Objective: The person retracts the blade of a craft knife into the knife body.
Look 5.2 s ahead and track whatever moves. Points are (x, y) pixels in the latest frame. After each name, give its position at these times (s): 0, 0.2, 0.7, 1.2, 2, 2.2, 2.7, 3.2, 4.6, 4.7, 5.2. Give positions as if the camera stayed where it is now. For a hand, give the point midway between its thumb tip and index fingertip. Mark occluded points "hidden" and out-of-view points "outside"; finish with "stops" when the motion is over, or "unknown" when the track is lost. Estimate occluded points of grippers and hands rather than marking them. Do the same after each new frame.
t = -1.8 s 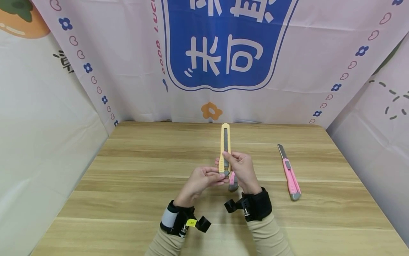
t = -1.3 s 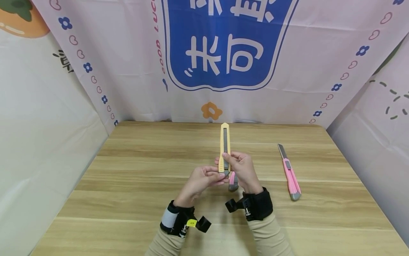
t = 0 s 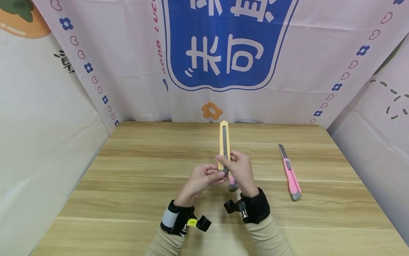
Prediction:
yellow craft knife: (224, 149) (224, 149) (226, 149) (230, 151) (254, 156) (258, 163) (261, 171) (262, 175) stops
left hand: (218, 172) (218, 172) (219, 172) (220, 173) (216, 167) (215, 167) (214, 166) (213, 165) stops
right hand: (213, 153) (216, 152) (215, 156) (220, 156) (245, 163) (251, 169) (254, 176) (254, 180) (288, 176) (289, 180) (284, 184)

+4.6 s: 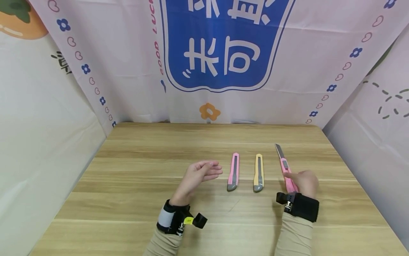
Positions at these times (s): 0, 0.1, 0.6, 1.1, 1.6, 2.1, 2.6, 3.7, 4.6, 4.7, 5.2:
pink craft knife: (288, 176) (288, 176) (288, 176) (288, 176) (289, 174) (283, 163) (272, 155) (236, 154) (224, 156) stops
left hand: (210, 163) (210, 163) (210, 163) (209, 163) (210, 163) (210, 163) (212, 164) (221, 171) (222, 177) stops
right hand: (285, 176) (286, 179) (281, 183) (282, 183) (283, 181) (276, 171) (264, 160) (229, 159) (218, 163) (217, 163) (218, 156)

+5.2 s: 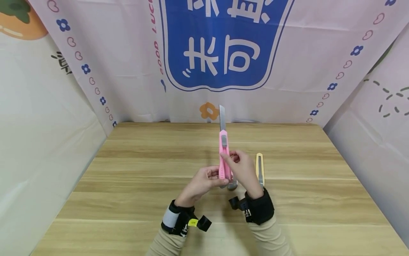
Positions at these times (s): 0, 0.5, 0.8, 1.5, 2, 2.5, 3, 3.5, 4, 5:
pink craft knife: (224, 155) (228, 160) (232, 164) (233, 167) (232, 166) (233, 168) (234, 170) (233, 169) (233, 163) (233, 164)
left hand: (223, 176) (225, 181) (228, 186) (229, 190) (228, 189) (227, 190) (229, 190) (227, 187) (225, 182) (227, 181)
right hand: (218, 155) (220, 147) (223, 147) stops

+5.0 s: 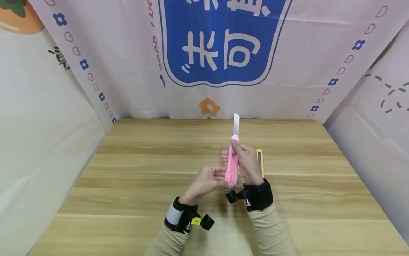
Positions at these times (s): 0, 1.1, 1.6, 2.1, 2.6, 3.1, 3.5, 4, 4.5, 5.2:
pink craft knife: (233, 161) (224, 149) stops
left hand: (226, 177) (219, 163) (218, 163) stops
right hand: (223, 144) (213, 134) (212, 135) stops

